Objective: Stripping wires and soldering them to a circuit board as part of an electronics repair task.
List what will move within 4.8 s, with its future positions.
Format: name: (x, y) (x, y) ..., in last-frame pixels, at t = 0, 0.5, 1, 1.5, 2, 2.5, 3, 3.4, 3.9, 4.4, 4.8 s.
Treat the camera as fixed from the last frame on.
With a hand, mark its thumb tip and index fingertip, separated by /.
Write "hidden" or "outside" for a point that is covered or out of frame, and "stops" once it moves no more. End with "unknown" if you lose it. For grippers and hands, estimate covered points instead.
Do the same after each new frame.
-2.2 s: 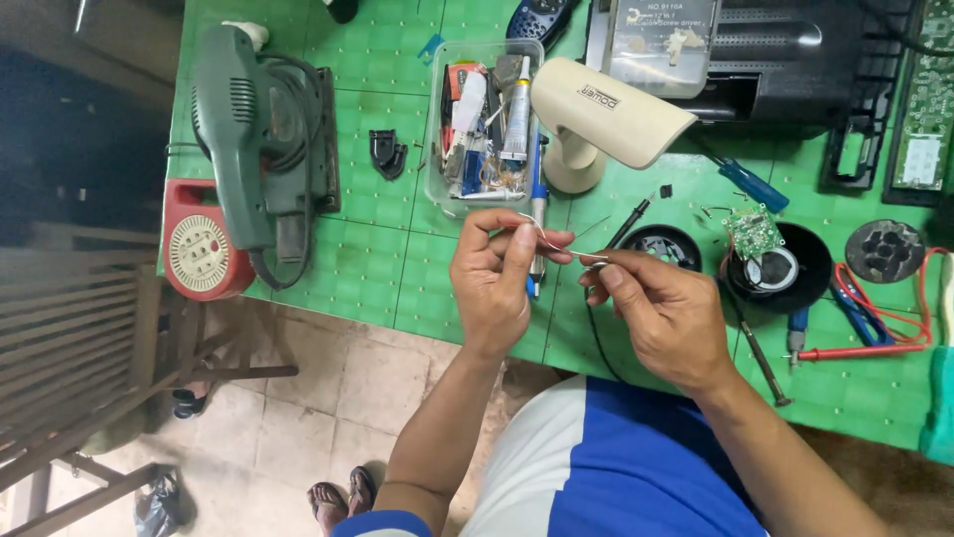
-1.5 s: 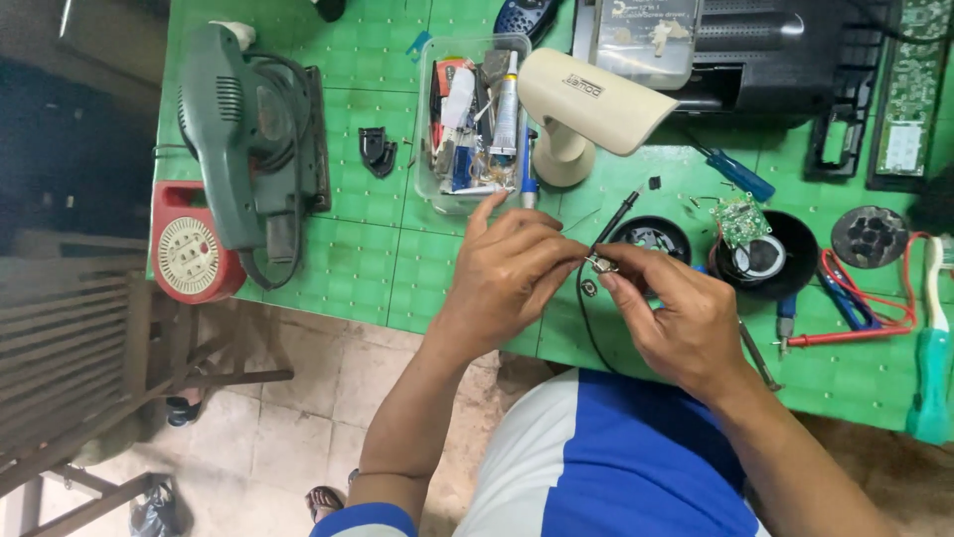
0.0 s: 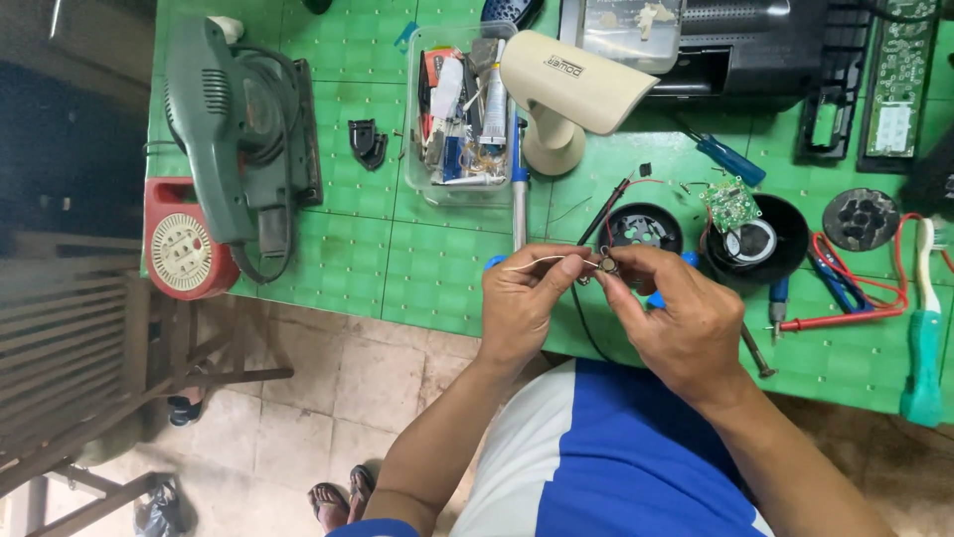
thin white wire: (552, 260) (551, 261) (555, 252) (548, 248) (548, 247) (549, 246) (505, 240) (446, 232) (507, 251) (566, 248) (563, 247)
small round metal component with red lead: (607, 263) (611, 268) (603, 262) (596, 256) (598, 255) (601, 256) (553, 242) (494, 226) (558, 255) (613, 262) (611, 258)
left hand: (581, 258)/(584, 246) (575, 261)/(580, 253) (571, 258)/(571, 251) (566, 254)/(565, 250) (566, 252)/(566, 250) (567, 252)/(567, 250) (525, 241)/(528, 240) (466, 231)/(465, 232) (525, 254)/(525, 257) (588, 252)/(585, 255) (586, 252)/(586, 254)
right hand: (603, 268)/(619, 253) (604, 273)/(619, 256) (599, 265)/(613, 248) (592, 259)/(604, 243) (593, 258)/(604, 239) (595, 256)/(606, 240) (698, 287)/(701, 272) (778, 335)/(777, 330) (865, 359)/(866, 350) (899, 329)/(893, 317) (827, 283)/(854, 288)

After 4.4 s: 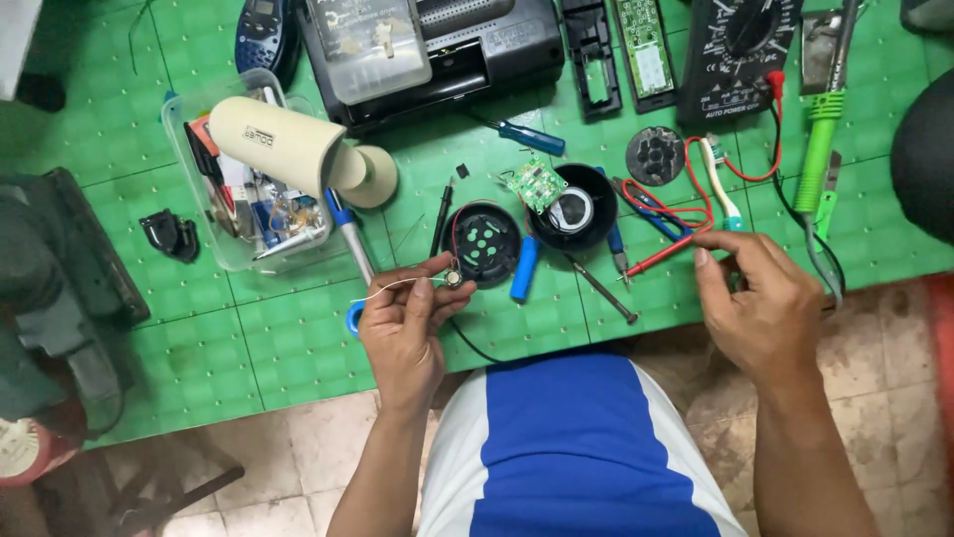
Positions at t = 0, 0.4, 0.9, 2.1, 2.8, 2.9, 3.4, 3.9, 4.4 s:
thin white wire: (402, 282) (399, 282) (396, 283) (419, 271) (419, 277) (416, 279) (413, 274) (428, 282) (430, 287)
small round metal component with red lead: (453, 277) (449, 276) (448, 274) (479, 263) (475, 269) stops
blue-handled snips: (653, 212) (648, 209) (657, 205) (694, 233) (660, 252) (631, 265) (518, 291) (505, 287) (498, 288)
left hand: (423, 279)/(426, 280) (422, 280)/(426, 280) (421, 282)/(423, 280) (450, 273)/(454, 265) (453, 280)/(456, 271) (451, 279)/(454, 271) (444, 275)/(445, 269) (455, 284)/(460, 274) (457, 285)/(461, 276)
right hand: (709, 249)/(701, 240) (652, 222)/(671, 220) (677, 213)/(675, 207) (706, 257)/(679, 187) (662, 269)/(645, 241) (635, 284)/(626, 246) (522, 302)/(515, 268) (507, 286)/(502, 260) (501, 286)/(495, 267)

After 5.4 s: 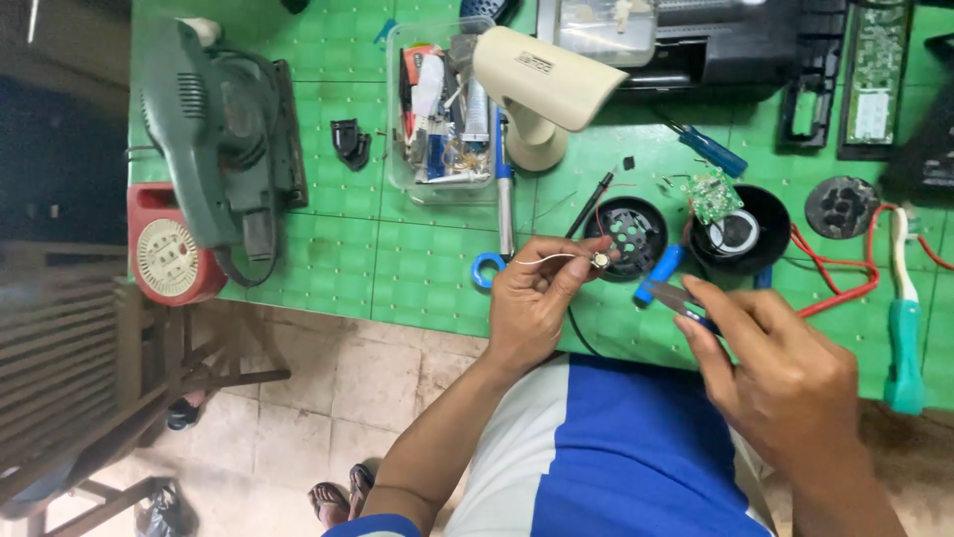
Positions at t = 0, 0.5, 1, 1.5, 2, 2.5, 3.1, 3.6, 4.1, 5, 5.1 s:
thin white wire: (552, 257) (423, 234) (399, 108) (364, 161) (692, 251) (700, 265) (773, 218) (766, 189) (753, 177) (706, 149) (678, 159)
small round metal component with red lead: (599, 260) (465, 222) (435, 112) hidden hidden hidden hidden hidden hidden hidden hidden
blue-handled snips: (686, 306) (728, 343) (802, 350) (848, 351) (804, 330) (793, 325) (856, 251) (836, 220) (815, 212) (760, 198) (748, 200)
left hand: (586, 261)/(587, 258) (452, 230)/(453, 225) (417, 113)/(418, 112) (393, 149)/(397, 151) (717, 263)/(719, 258) (731, 278)/(731, 272) (654, 208)/(653, 201) (678, 140)/(693, 151) (681, 143)/(699, 141) (665, 137)/(686, 123) (664, 138)/(690, 124)
right hand: (687, 314)/(691, 282) (718, 344)/(729, 321) (790, 340)/(801, 320) (831, 343)/(849, 322) (797, 323)/(793, 297) (744, 300)/(775, 282) (823, 233)/(820, 237) (812, 195)/(807, 201) (794, 186)/(798, 197) (735, 168)/(744, 167) (725, 185)/(732, 175)

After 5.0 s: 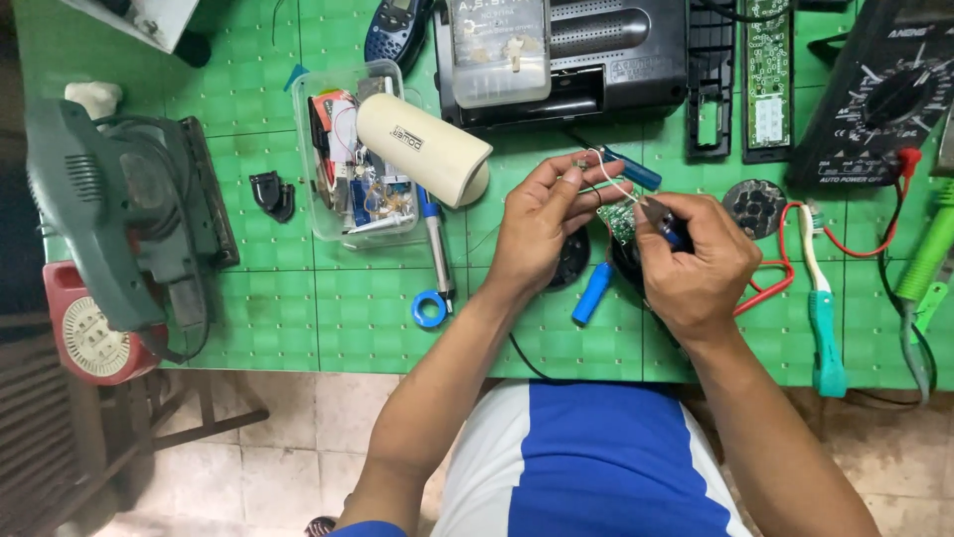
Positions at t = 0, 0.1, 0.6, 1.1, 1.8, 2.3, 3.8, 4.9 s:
thin white wire: (614, 180) (593, 189) (594, 189) (588, 181) (591, 190) (591, 191) (691, 204) (717, 262)
blue-handled snips: (666, 228) (657, 229) (649, 226) (645, 223) (652, 229) (653, 234) (753, 268) (765, 295)
left hand: (577, 169)/(597, 152) (576, 171)/(599, 153) (587, 187)/(597, 146) (593, 185)/(596, 140) (585, 180)/(596, 144) (584, 177)/(595, 141) (622, 219)/(623, 190) (708, 271)/(702, 280)
right hand: (640, 200)/(648, 199) (635, 215)/(639, 207) (628, 221)/(631, 207) (624, 218)/(622, 205) (636, 225)/(634, 212) (639, 232)/(638, 221) (721, 252)/(723, 251) (746, 291)/(741, 264)

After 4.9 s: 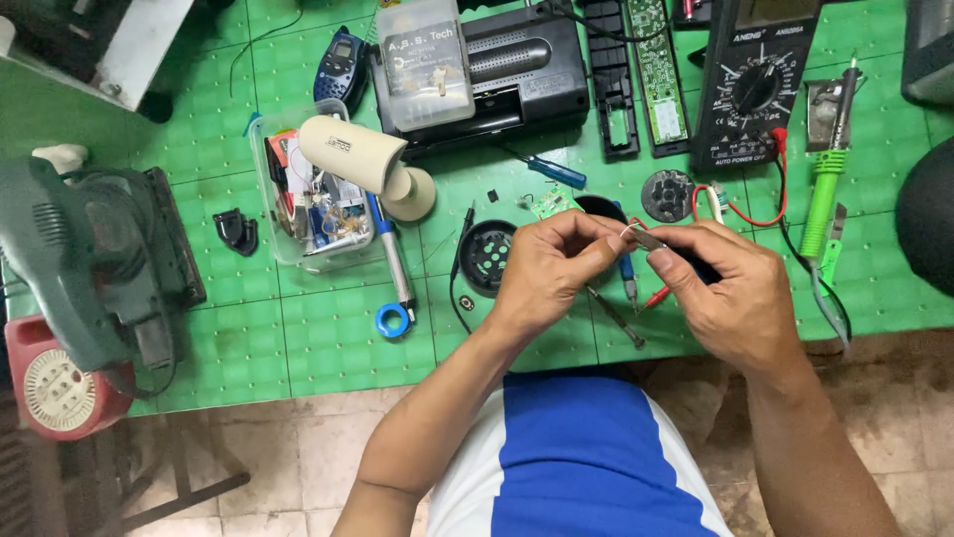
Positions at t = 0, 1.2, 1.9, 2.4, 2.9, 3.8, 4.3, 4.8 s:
thin white wire: (626, 230) (660, 260) (670, 273) (687, 295) (685, 296) (667, 284) (640, 282) (644, 289)
blue-handled snips: (671, 254) (698, 277) (706, 290) (711, 310) (710, 311) (708, 307) (681, 299) (684, 302)
left hand: (620, 239)/(617, 248) (658, 262)/(653, 269) (668, 276)/(665, 280) (675, 302)/(675, 307) (674, 305)/(674, 308) (659, 285)/(659, 292) (639, 282)/(644, 280) (642, 288)/(645, 282)
right hand: (654, 252)/(649, 231) (684, 275)/(678, 259) (695, 288)/(687, 273) (709, 311)/(703, 300) (708, 313)/(704, 299) (706, 309)/(699, 297) (667, 300)/(670, 278) (664, 296)/(660, 281)

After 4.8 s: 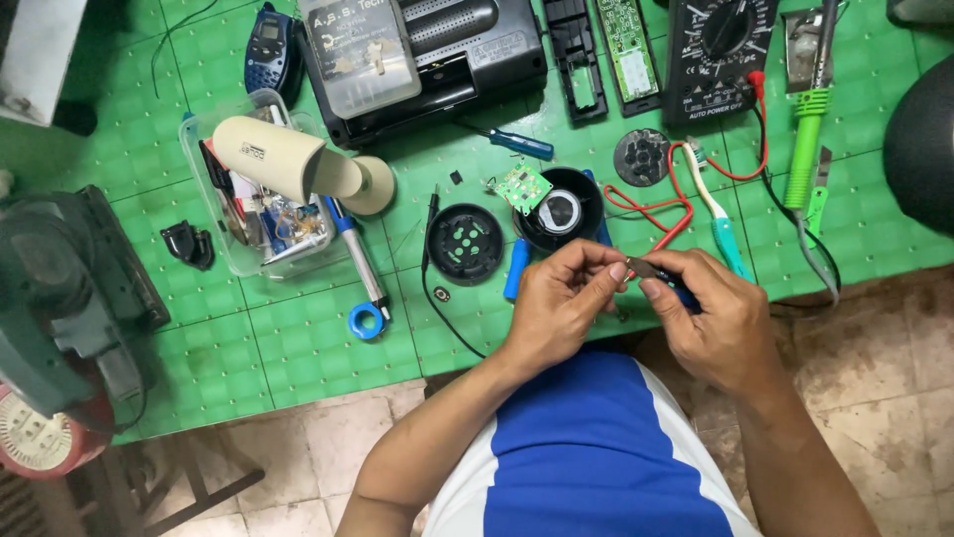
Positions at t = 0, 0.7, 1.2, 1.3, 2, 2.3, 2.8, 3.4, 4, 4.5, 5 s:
thin white wire: (623, 267) (624, 272) (625, 276) (622, 276) (591, 282) (595, 282) (595, 294) (604, 248) (578, 275) (586, 263) (588, 259)
blue-handled snips: (665, 280) (663, 283) (666, 280) (662, 282) (689, 256) (664, 290) (631, 297) (655, 281) (670, 291) (640, 264) (636, 264)
left hand: (621, 267)/(624, 259) (621, 273)/(622, 271) (620, 282)/(617, 286) (618, 285)/(616, 290) (594, 290)/(588, 296) (595, 292)/(589, 298) (596, 296)/(588, 300) (593, 249)/(591, 229) (584, 242)/(582, 238) (592, 261)/(593, 238) (592, 262)/(596, 241)
right hand: (643, 276)/(638, 260) (648, 282)/(646, 264) (652, 275)/(652, 258) (646, 276)/(645, 261) (659, 262)/(668, 230) (632, 270)/(626, 257) (657, 290)/(610, 274) (632, 268)/(627, 262) (635, 274)/(631, 267) (619, 256)/(610, 234) (614, 255)/(606, 234)

